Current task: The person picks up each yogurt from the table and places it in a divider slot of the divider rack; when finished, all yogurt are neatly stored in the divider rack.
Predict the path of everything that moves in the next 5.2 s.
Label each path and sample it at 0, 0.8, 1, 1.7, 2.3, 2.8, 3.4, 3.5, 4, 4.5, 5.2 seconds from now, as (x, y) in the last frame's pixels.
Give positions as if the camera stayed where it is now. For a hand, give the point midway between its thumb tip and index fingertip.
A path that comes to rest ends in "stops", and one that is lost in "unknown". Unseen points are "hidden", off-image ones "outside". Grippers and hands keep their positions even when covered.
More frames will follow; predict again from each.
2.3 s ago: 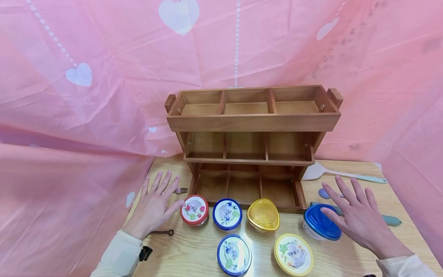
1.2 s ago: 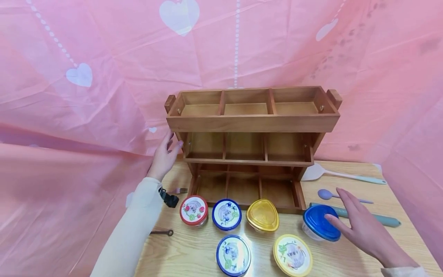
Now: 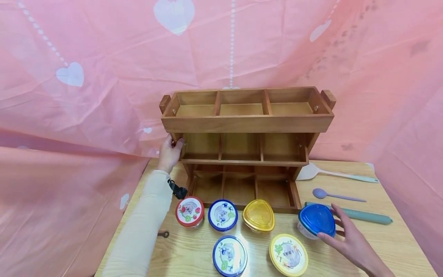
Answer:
triangular yogurt cup with blue lid: (316, 221) (315, 221) (314, 221) (314, 220) (315, 220) (317, 207) (296, 191) (293, 189) (281, 185) (277, 185) (276, 185)
right hand: (332, 217) (327, 217) (327, 216) (326, 216) (328, 216) (330, 204) (307, 187) (305, 186) (293, 181) (287, 182) (290, 183)

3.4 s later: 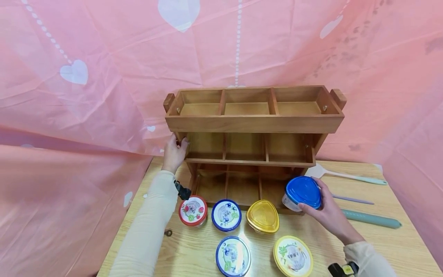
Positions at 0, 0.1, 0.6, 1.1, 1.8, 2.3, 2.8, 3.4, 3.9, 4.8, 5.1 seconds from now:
triangular yogurt cup with blue lid: (302, 193) (300, 191) (287, 186) (283, 187) stops
right hand: (314, 189) (311, 187) (299, 182) (292, 183) (295, 184) (299, 190) (281, 212) (273, 213) (271, 213) (272, 211) (273, 205)

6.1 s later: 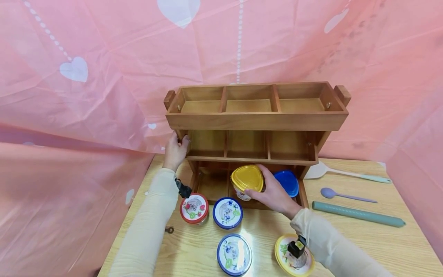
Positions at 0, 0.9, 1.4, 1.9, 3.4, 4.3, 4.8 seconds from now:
right hand: (257, 178) (251, 179) (252, 180) (255, 181) (293, 228) (300, 244) (302, 245)

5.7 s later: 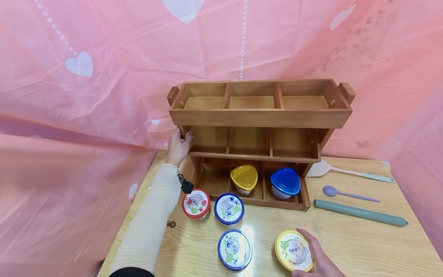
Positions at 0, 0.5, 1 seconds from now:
round yogurt cup with yellow-rimmed lid: (295, 252) (293, 245) (282, 223)
right hand: (302, 247) (301, 242) (289, 220)

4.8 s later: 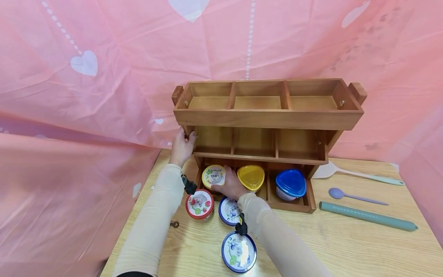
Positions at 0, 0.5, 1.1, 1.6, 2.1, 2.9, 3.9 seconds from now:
right hand: (225, 176) (225, 177) (239, 188) (253, 203) (255, 209) (245, 208) (243, 210)

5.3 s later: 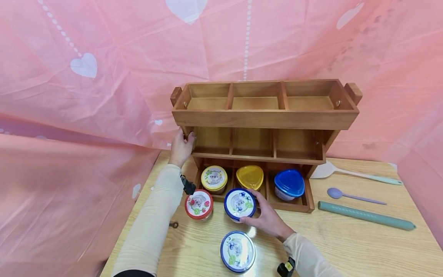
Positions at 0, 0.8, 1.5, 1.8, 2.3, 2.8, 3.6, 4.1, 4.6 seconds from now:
round blueberry yogurt cup with blue-rimmed lid: (240, 205) (251, 203) (296, 172) (307, 159) (309, 146) (306, 143) stops
right hand: (251, 203) (263, 202) (309, 174) (322, 163) (323, 147) (318, 142) (311, 140) (315, 142) (323, 147)

